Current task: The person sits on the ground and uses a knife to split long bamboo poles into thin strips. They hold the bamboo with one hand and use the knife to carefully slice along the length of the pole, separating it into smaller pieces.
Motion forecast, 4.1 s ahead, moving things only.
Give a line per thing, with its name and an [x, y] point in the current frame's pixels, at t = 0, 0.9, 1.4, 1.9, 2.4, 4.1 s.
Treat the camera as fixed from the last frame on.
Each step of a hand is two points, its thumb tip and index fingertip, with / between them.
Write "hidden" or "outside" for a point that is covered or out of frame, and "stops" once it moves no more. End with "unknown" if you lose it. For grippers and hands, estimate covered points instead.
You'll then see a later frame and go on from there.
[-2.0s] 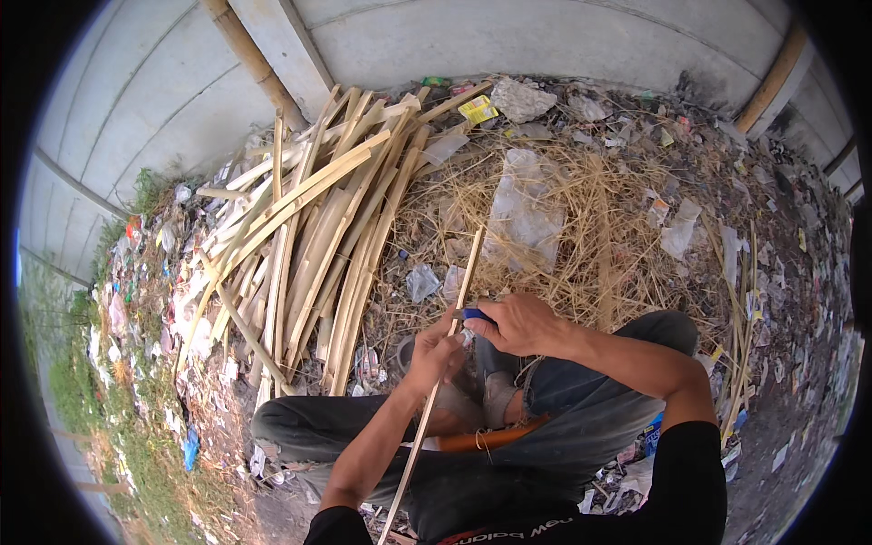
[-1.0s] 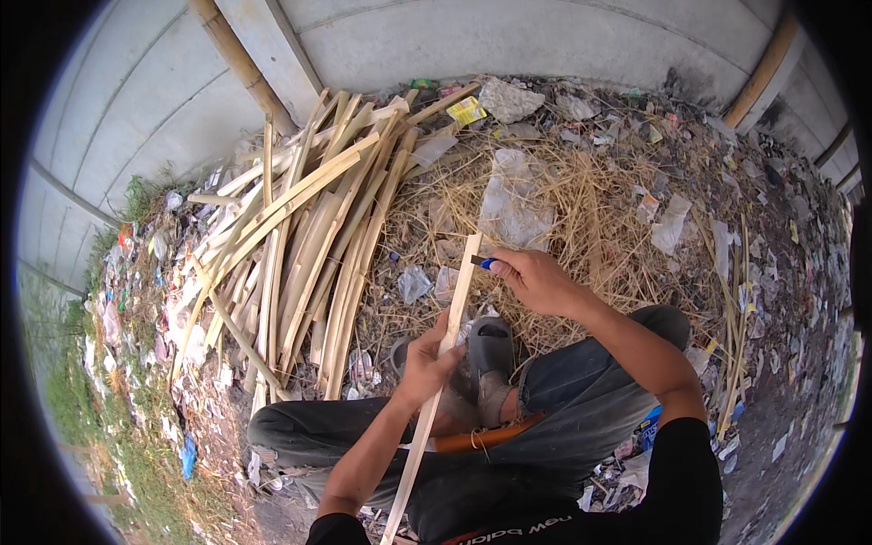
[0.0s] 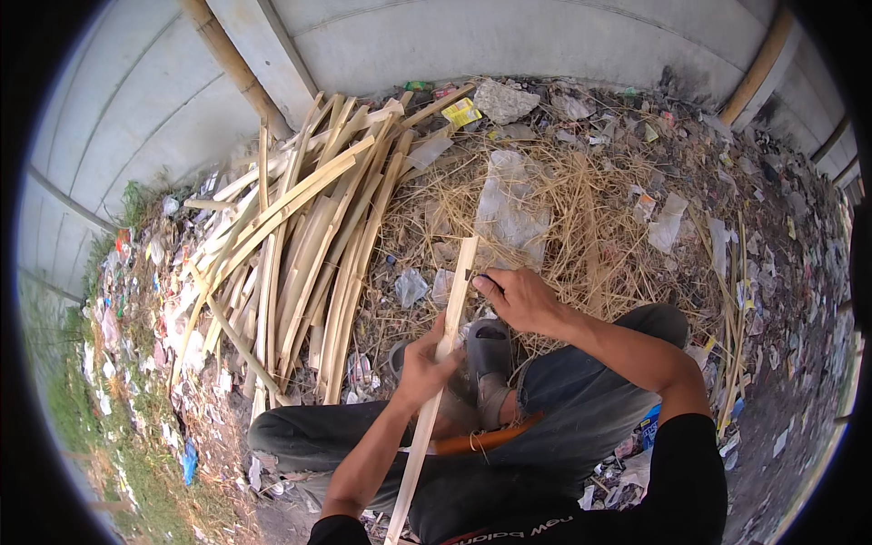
blue utility knife: [489, 281] [474, 317] [472, 323] [473, 326] [475, 334] [531, 210]
left hand: [464, 352]/[449, 319] [462, 349]/[453, 319] [467, 352]/[452, 316] [473, 362]/[455, 317] [466, 361]/[452, 317] [458, 345]/[466, 326]
right hand: [481, 271]/[495, 282] [456, 323]/[476, 325] [454, 335]/[482, 329] [454, 340]/[477, 336] [461, 345]/[473, 350] [514, 217]/[527, 238]

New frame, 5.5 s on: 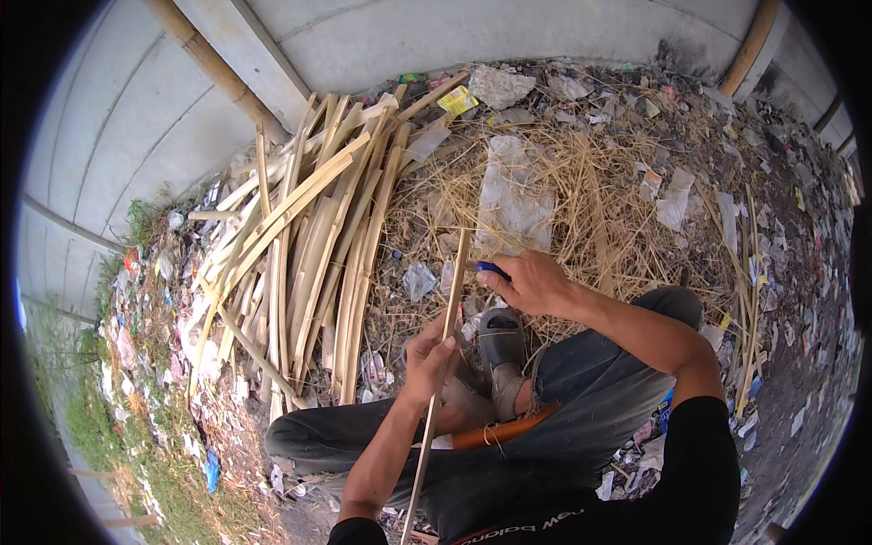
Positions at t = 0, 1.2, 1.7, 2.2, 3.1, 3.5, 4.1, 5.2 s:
blue utility knife: [493, 270] [505, 253] [477, 319] [506, 243] [500, 242] [509, 254] [472, 331] [512, 240]
left hand: [450, 339]/[455, 312] [472, 345]/[460, 309] [467, 346]/[441, 311] [481, 353]/[455, 316] [464, 339]/[437, 318] [463, 345]/[438, 327] [461, 342]/[435, 324] [455, 345]/[430, 327]
right hand: [477, 290]/[494, 287] [497, 265]/[509, 266] [471, 314]/[490, 307] [493, 259]/[510, 268] [504, 239]/[519, 246] [504, 257]/[520, 262] [466, 341]/[486, 333] [506, 245]/[520, 252]

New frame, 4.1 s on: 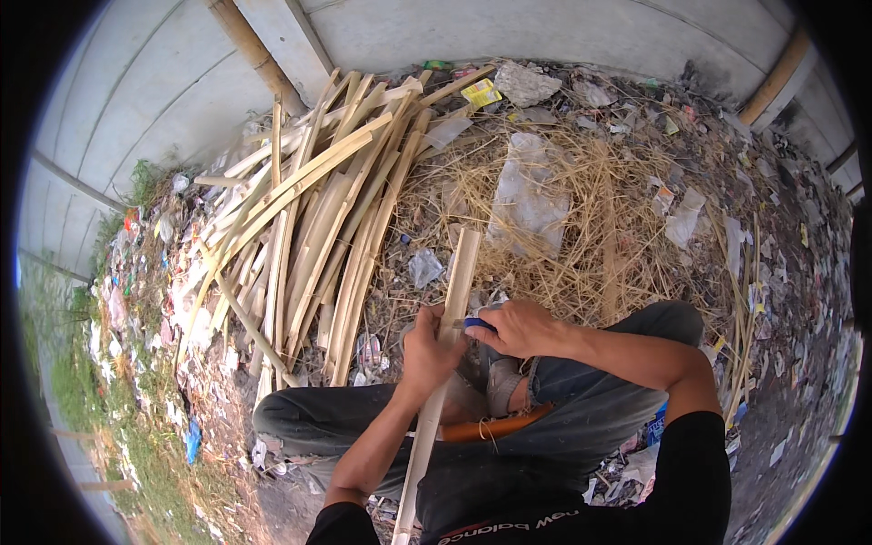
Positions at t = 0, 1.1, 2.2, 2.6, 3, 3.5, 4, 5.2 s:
blue utility knife: [478, 323] [529, 236] [542, 214] [473, 326] [479, 292] [510, 245] [483, 295] [500, 286]
left hand: [466, 333]/[442, 312] [460, 335]/[437, 315] [458, 342]/[436, 320] [457, 341]/[438, 319] [457, 340]/[441, 318] [467, 348]/[452, 326] [460, 347]/[453, 325] [468, 347]/[473, 327]
right hand: [472, 333]/[492, 326] [523, 240]/[534, 249] [530, 214]/[540, 230] [468, 326]/[486, 315] [475, 294]/[494, 287] [502, 245]/[517, 259] [477, 300]/[494, 298] [496, 292]/[515, 281]

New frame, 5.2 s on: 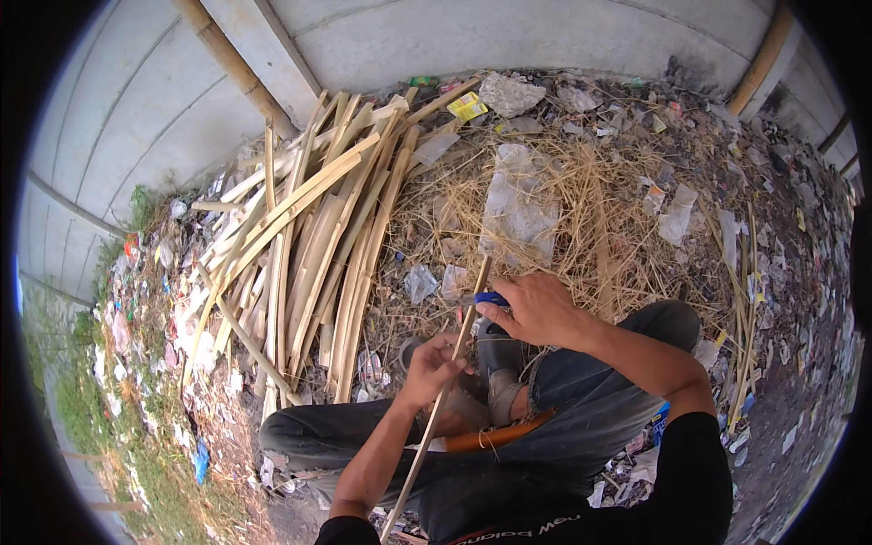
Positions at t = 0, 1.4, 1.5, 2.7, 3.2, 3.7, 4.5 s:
blue utility knife: [490, 298] [501, 270] [504, 266] [469, 331] [472, 334] [481, 302] [484, 303]
left hand: [463, 359]/[468, 339] [459, 363]/[465, 343] [459, 363]/[466, 344] [454, 351]/[457, 341] [459, 347]/[459, 338] [466, 358]/[460, 322] [461, 349]/[452, 319]
right hand: [486, 304]/[506, 292] [495, 274]/[508, 276] [495, 272]/[509, 277] [456, 335]/[469, 350] [455, 341]/[474, 351] [464, 311]/[486, 318] [472, 308]/[492, 326]

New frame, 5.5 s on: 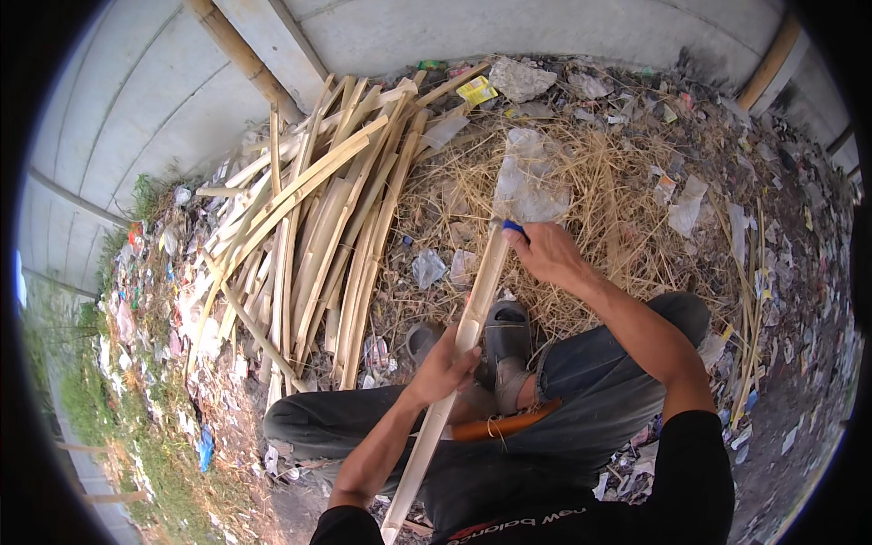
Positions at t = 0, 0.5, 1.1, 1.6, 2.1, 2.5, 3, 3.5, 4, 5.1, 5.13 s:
long pale bamboo strip: [450, 381] [451, 377] [474, 377] [449, 377] [467, 379] [457, 381] stops
blue utility knife: [515, 229] [502, 278] [594, 165] [483, 308] [589, 163] [535, 230] [538, 230] stops
left hand: [483, 357]/[483, 337] [479, 345]/[479, 328] [495, 369]/[500, 349] [470, 341]/[474, 314] [491, 360]/[485, 324] [474, 364]/[462, 314] unknown
right hand: [519, 231]/[540, 249] [499, 283]/[523, 290] [584, 167]/[593, 193] [479, 311]/[500, 313] [581, 165]/[587, 196] [516, 231]/[520, 246] [519, 230]/[522, 245] stops

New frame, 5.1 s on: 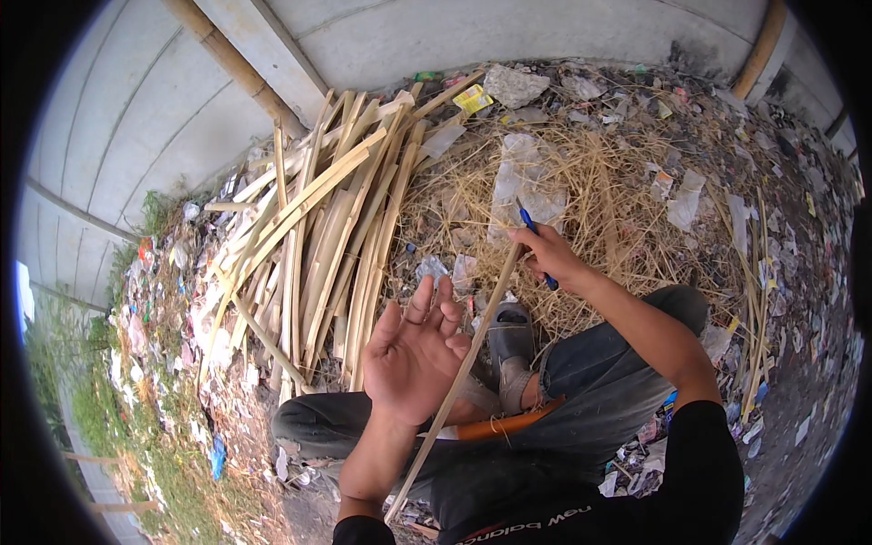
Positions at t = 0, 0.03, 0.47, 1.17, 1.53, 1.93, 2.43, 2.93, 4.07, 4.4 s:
long pale bamboo strip: [461, 381] [460, 382] [458, 380] [439, 378] [437, 373] [439, 374] [462, 370] [445, 380] [470, 378] [467, 388]
blue utility knife: [534, 233] [533, 233] [533, 232] [478, 306] [539, 192] [481, 298] [563, 175] [487, 282] [537, 231] [531, 237]
left hand: [388, 305]/[427, 279] [388, 305]/[425, 279] [487, 329]/[471, 287] [470, 331]/[456, 293] [467, 333]/[457, 288] [467, 331]/[458, 287] [488, 351]/[483, 302] [468, 335]/[451, 288] [485, 351]/[498, 326] [257, 529]/[161, 452]
right hand: [514, 230]/[517, 245] [514, 230]/[517, 245] [513, 230]/[513, 244] [472, 309]/[496, 308] [537, 197]/[554, 222] [473, 306]/[498, 305] [559, 179]/[570, 203] [479, 283]/[504, 286] [523, 208]/[522, 236] [505, 241]/[514, 254]

